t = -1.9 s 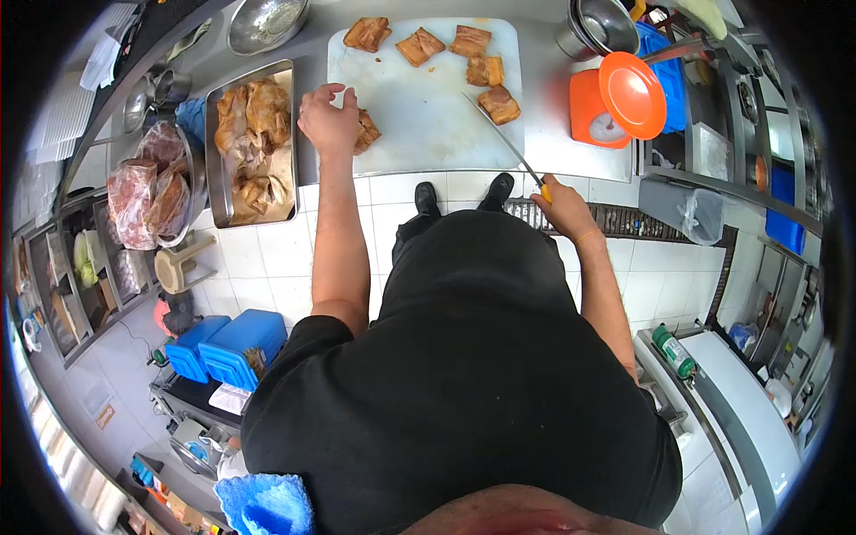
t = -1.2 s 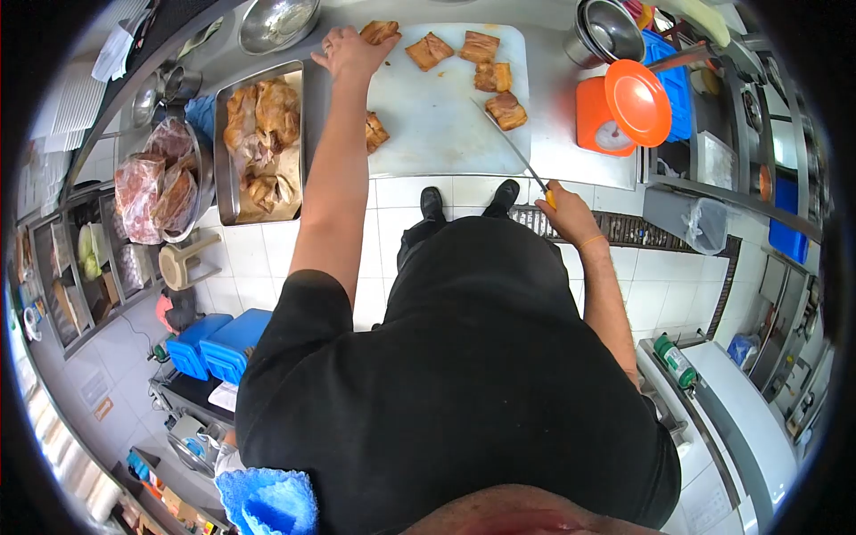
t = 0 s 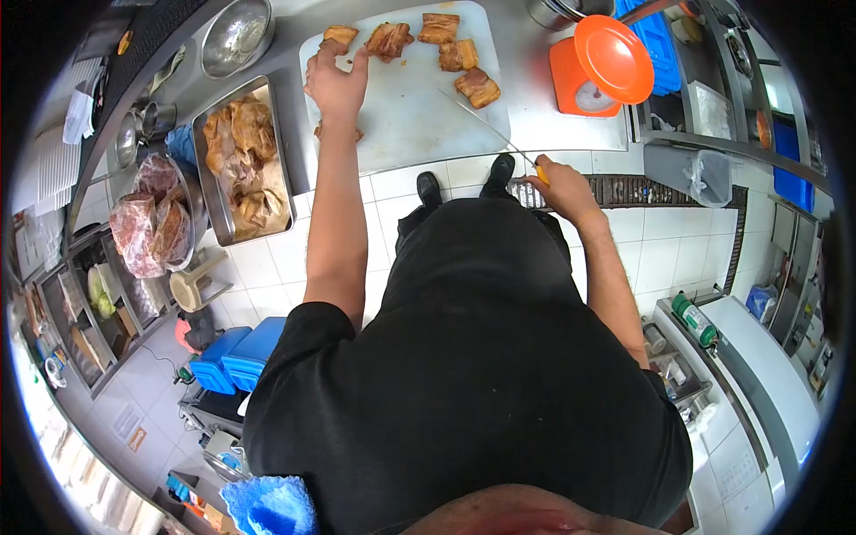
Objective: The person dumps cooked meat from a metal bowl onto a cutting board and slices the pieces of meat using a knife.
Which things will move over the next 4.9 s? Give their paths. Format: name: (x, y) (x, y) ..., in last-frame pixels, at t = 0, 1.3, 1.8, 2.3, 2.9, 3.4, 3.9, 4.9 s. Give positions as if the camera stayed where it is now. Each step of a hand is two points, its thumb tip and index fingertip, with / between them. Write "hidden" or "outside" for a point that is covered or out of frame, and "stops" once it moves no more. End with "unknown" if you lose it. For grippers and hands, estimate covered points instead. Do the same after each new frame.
knife with yellow handle: (508, 142) (496, 150) (508, 140) (456, 129) (413, 106) (449, 134) (416, 115) (445, 109)
golden pork belly piece: (457, 55) (446, 57) (428, 112) (425, 109) stops
left hand: (367, 53)/(341, 49) (475, 66)/(449, 41) (434, 137)/(416, 97) (432, 128)/(402, 105) (430, 128)/(405, 107) (425, 135)/(399, 113) (423, 133)/(401, 112) (439, 124)/(404, 101)
right hand: (530, 179)/(542, 167) (529, 192)/(537, 176) (528, 178)/(543, 174) (486, 160)/(498, 149) (446, 137)/(456, 127) (488, 173)/(502, 161) (449, 151)/(460, 140) (480, 144)/(492, 129)

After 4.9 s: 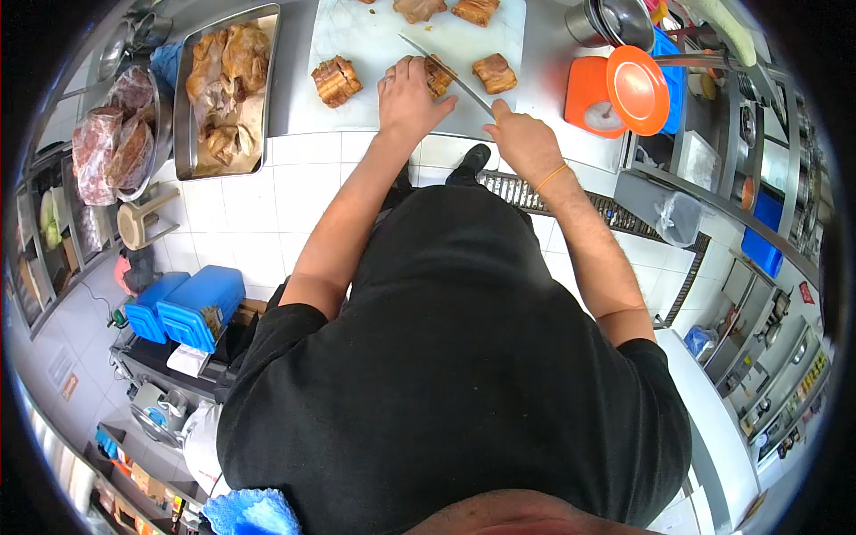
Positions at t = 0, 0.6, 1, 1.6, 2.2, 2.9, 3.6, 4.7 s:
knife with yellow handle: (463, 84) (433, 62) (461, 74) (479, 100) (491, 114) (508, 150) (507, 146) (527, 141)
golden pork belly piece: (436, 75) (437, 73) (435, 74) (440, 73) (444, 68) (442, 79) (440, 74) (456, 53)
left hand: (448, 97)/(421, 64) (446, 89)/(422, 65) (444, 97)/(414, 62) (438, 100)/(413, 71) (450, 80)/(441, 51) (454, 46)/(449, 30) (456, 48)/(452, 45) (456, 79)/(440, 39)
right hand: (487, 128)/(503, 117) (460, 105)/(470, 97) (490, 122)/(503, 113) (494, 150)/(509, 142) (501, 163)/(517, 157) (513, 202)/(525, 206) (507, 180)/(518, 185) (530, 186)/(543, 188)

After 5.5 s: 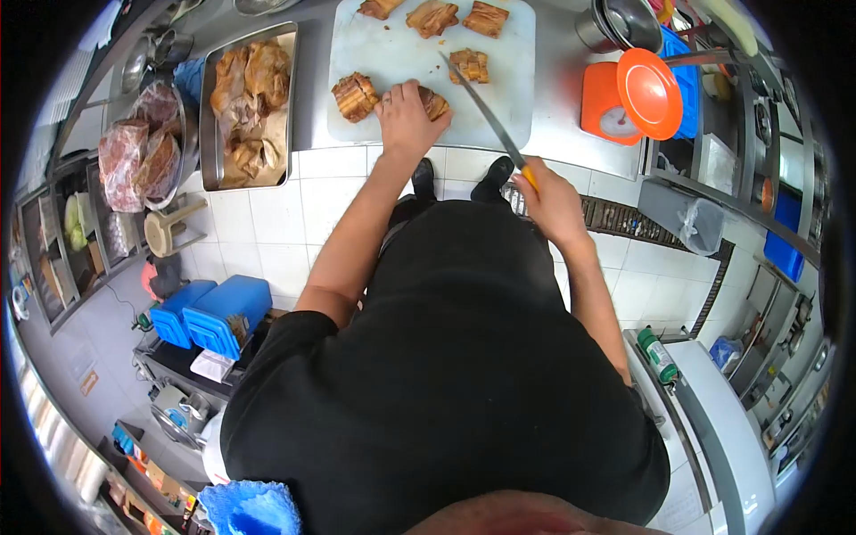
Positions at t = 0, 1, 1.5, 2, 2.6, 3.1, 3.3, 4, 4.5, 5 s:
knife with yellow handle: (499, 131) (444, 108) (447, 114) (452, 128) (455, 102) (475, 117) (449, 95) (449, 90) (510, 131) (496, 137)
left hand: (446, 118)/(413, 86) (436, 122)/(415, 93) (427, 118)/(411, 98) (416, 105)/(412, 99) (421, 99)/(415, 88) (451, 109)/(426, 82) (449, 109)/(428, 82) (451, 110)/(427, 81) (454, 110)/(435, 79) (434, 133)/(403, 98)
right hand: (516, 177)/(529, 169) (471, 151)/(482, 140) (478, 156)/(492, 146) (475, 168)/(490, 156) (483, 145)/(498, 135) (502, 156)/(515, 147) (473, 135)/(486, 126) (474, 131)/(488, 122) (531, 180)/(548, 174) (520, 182)/(534, 175)

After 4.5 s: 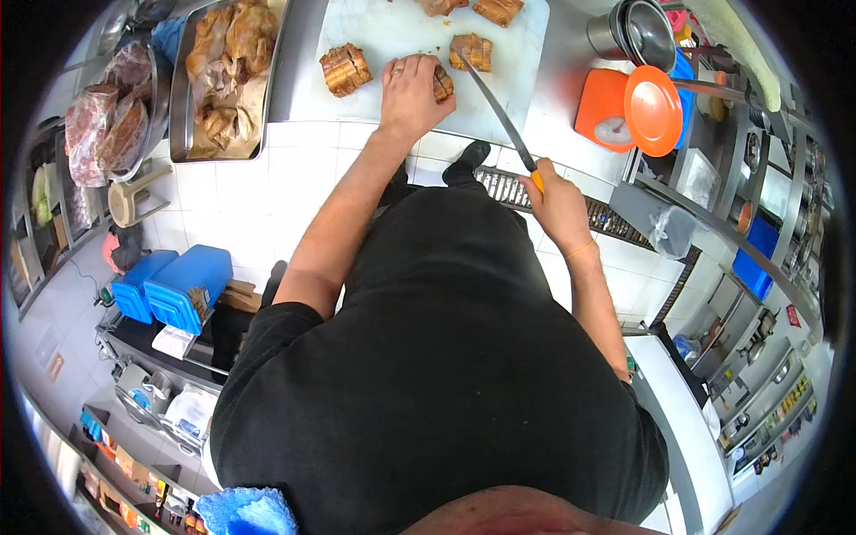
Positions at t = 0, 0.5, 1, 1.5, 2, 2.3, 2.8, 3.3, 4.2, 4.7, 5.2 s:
knife with yellow handle: (508, 127) (491, 129) (509, 129) (513, 121) (548, 134) (552, 140) (484, 143) (469, 136) (426, 88) (431, 77) (463, 122)
browned pork belly piece: hidden hidden hidden outside outside outside (429, 101) (434, 95) stops
browned pork belly piece: (439, 83) (429, 86) (456, 58) (472, 49) stops
left hand: (450, 96)/(436, 62) (425, 117)/(397, 77) (444, 85)/(435, 46) (454, 67)/(456, 24) outside outside (414, 129)/(412, 80) (432, 119)/(411, 80) (336, 138)/(340, 132) (339, 127)/(337, 111) (188, 18)/(188, 18)
right hand: (523, 180)/(541, 176) (509, 179)/(524, 173) (514, 182)/(530, 178) (510, 174)/(525, 170) (538, 189)/(556, 191) (540, 195)/(557, 197) (503, 196)/(517, 190) (495, 190)/(510, 184) (451, 137)/(465, 127) (462, 138)/(481, 127) (479, 196)/(500, 190)

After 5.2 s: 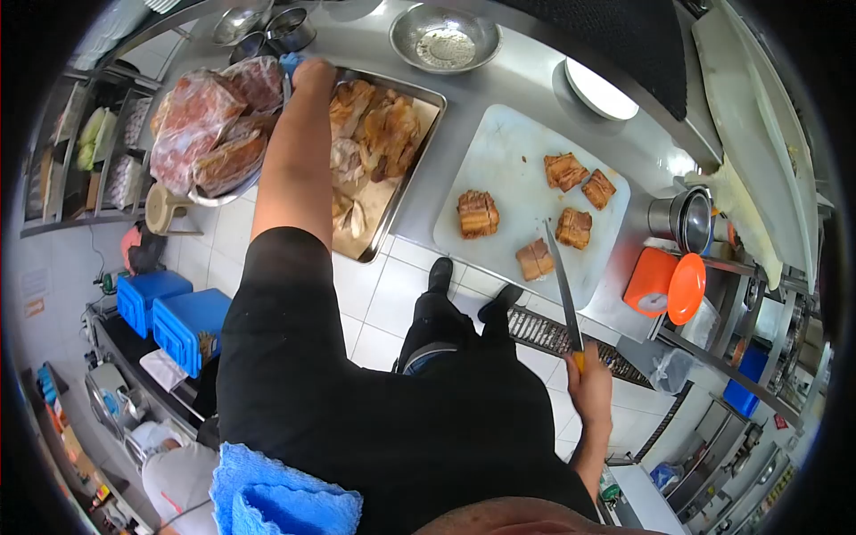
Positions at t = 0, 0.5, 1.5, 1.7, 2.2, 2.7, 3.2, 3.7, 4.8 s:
knife with yellow handle: (566, 297) (556, 288) (553, 297) (556, 303) (545, 284) (535, 258) (568, 286) (572, 301) (561, 286)
crumpled blue cloth: (293, 63) (292, 60) (324, 87) stops
left hand: (324, 69)/(321, 68) (315, 66)/(314, 65) (530, 283)/(522, 249) (530, 282)/(520, 252) (527, 281)/(519, 254) (526, 280)/(521, 251) (539, 279)/(531, 243) stops
right hand: (566, 358)/(582, 356) (554, 345)/(568, 342) (559, 338)/(571, 330) (563, 344)/(575, 335) (551, 325)/(559, 320) (537, 303)/(547, 297) (571, 327)/(583, 322) (576, 341)/(588, 335) (567, 323)/(576, 318)

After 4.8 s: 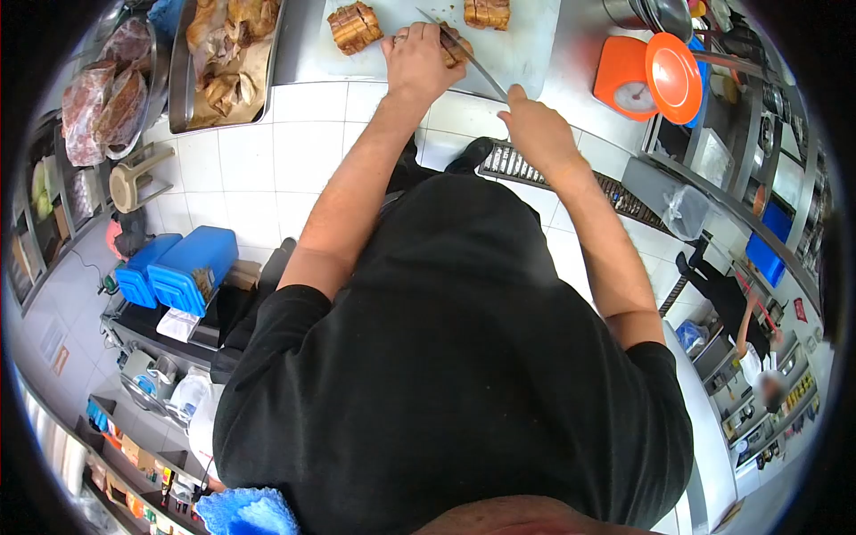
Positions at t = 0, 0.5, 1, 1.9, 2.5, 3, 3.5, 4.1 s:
knife with yellow handle: (479, 67) (479, 66) (507, 101) (511, 116) (507, 118) (512, 132) (567, 98) (540, 36)
browned pork belly piece: (451, 47) (455, 47) (459, 48) (467, 50) (466, 49) (468, 53) (470, 54) (464, 51)
left hand: (460, 65)/(437, 35) (460, 68)/(433, 29) (464, 66)/(441, 25) (466, 67)/(469, 61) (464, 67)/(466, 63) (463, 69)/(463, 63) (491, 76)/(473, 17) (481, 65)/(459, 11)
right hand: (502, 111)/(515, 104) (502, 114)/(518, 107) (532, 156)/(547, 149) (528, 175)/(545, 169) (522, 174)/(538, 166) (532, 195)/(545, 188) (560, 153)/(578, 154) (528, 77)/(553, 59)

